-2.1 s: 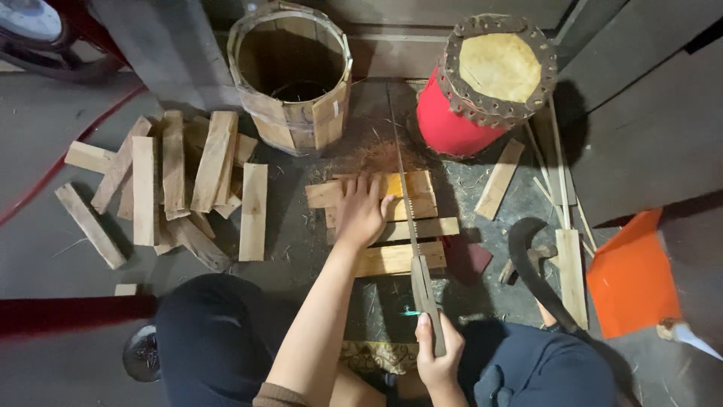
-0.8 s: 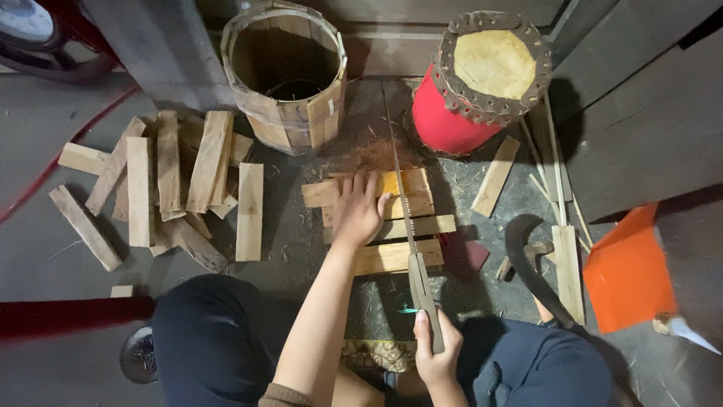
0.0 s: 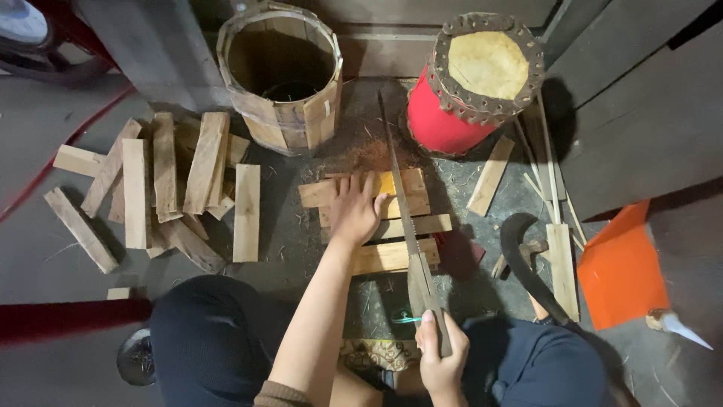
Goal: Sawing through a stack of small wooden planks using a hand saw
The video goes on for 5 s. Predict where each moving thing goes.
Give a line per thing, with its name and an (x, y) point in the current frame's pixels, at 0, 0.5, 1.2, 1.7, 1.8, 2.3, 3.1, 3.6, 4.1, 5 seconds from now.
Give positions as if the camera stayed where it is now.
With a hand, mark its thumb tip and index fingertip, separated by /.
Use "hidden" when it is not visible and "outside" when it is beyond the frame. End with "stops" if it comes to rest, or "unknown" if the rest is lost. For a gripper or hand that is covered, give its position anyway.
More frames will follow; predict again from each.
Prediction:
right hand: (430, 316)/(427, 344) (424, 310)/(418, 332) (423, 316)/(417, 336) (419, 317)/(412, 330) (415, 319)/(412, 332) (407, 320)/(408, 333) (404, 320)/(408, 336) (402, 320)/(406, 335) (422, 319)/(419, 337) (414, 311)/(413, 319)

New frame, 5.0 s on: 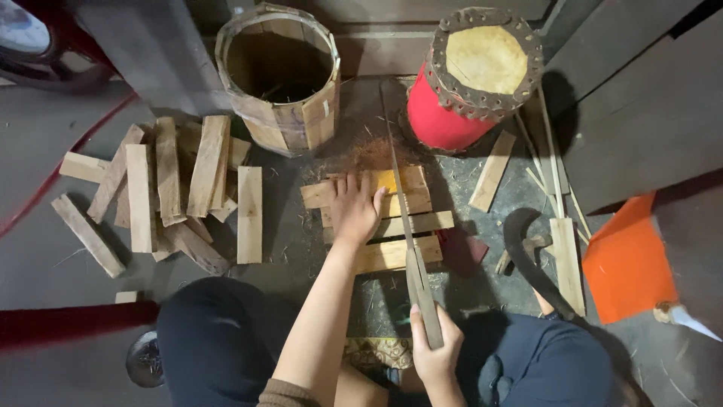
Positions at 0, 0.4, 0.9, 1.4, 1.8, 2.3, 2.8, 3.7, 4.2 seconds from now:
right hand: (416, 309)/(415, 317) (419, 316)/(421, 335) (419, 311)/(421, 329) (418, 304)/(420, 322) (416, 303)/(416, 315) (418, 308)/(417, 318) (419, 315)/(418, 323) (419, 318)/(419, 331) (415, 311)/(415, 320)

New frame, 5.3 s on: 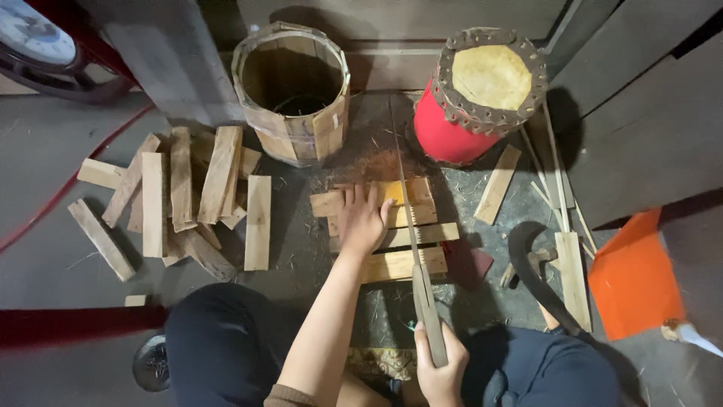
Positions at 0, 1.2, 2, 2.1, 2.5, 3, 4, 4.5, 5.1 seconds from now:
right hand: (420, 325)/(421, 334) (421, 312)/(423, 327) (440, 333)/(436, 348) (438, 333)/(436, 349) (437, 332)/(434, 348) (430, 331)/(431, 344) (424, 330)/(427, 343) (428, 334)/(430, 349) (426, 329)/(425, 340)

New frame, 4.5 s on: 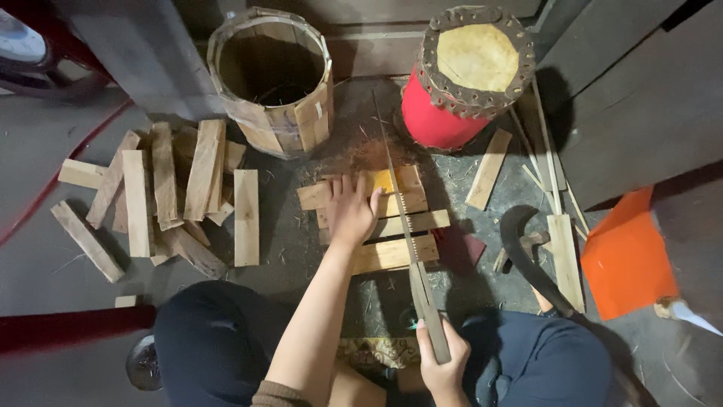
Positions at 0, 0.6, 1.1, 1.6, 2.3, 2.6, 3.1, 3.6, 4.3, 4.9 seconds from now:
hand saw with grey handle: (413, 256) (409, 251) (409, 241) (412, 247) (409, 245) (405, 234) (409, 245) (409, 254) (413, 266) (415, 270)
right hand: (421, 323)/(424, 337) (418, 318)/(418, 329) (419, 306)/(419, 320) (423, 315)/(422, 330) (418, 314)/(419, 323) (412, 304)/(411, 313) (416, 314)/(415, 323) (415, 325)/(415, 335) (422, 341)/(420, 352) (425, 349)/(427, 345)

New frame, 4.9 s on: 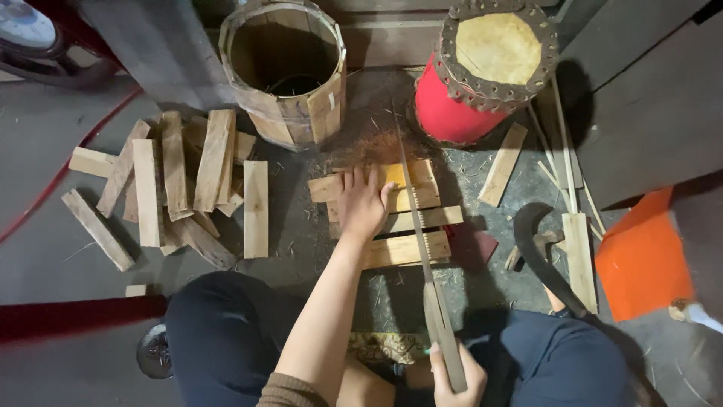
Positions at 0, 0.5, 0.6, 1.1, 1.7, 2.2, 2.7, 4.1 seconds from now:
hand saw with grey handle: (426, 267) (424, 255) (428, 270) (422, 243) (418, 233) (414, 213) (423, 249) (445, 262)
right hand: (435, 346)/(437, 342) (429, 329)/(431, 340) (437, 348)/(438, 347) (427, 311)/(428, 325) (424, 304)/(422, 312) (417, 280)/(417, 288) (426, 320)/(426, 334) (453, 338)/(455, 348)

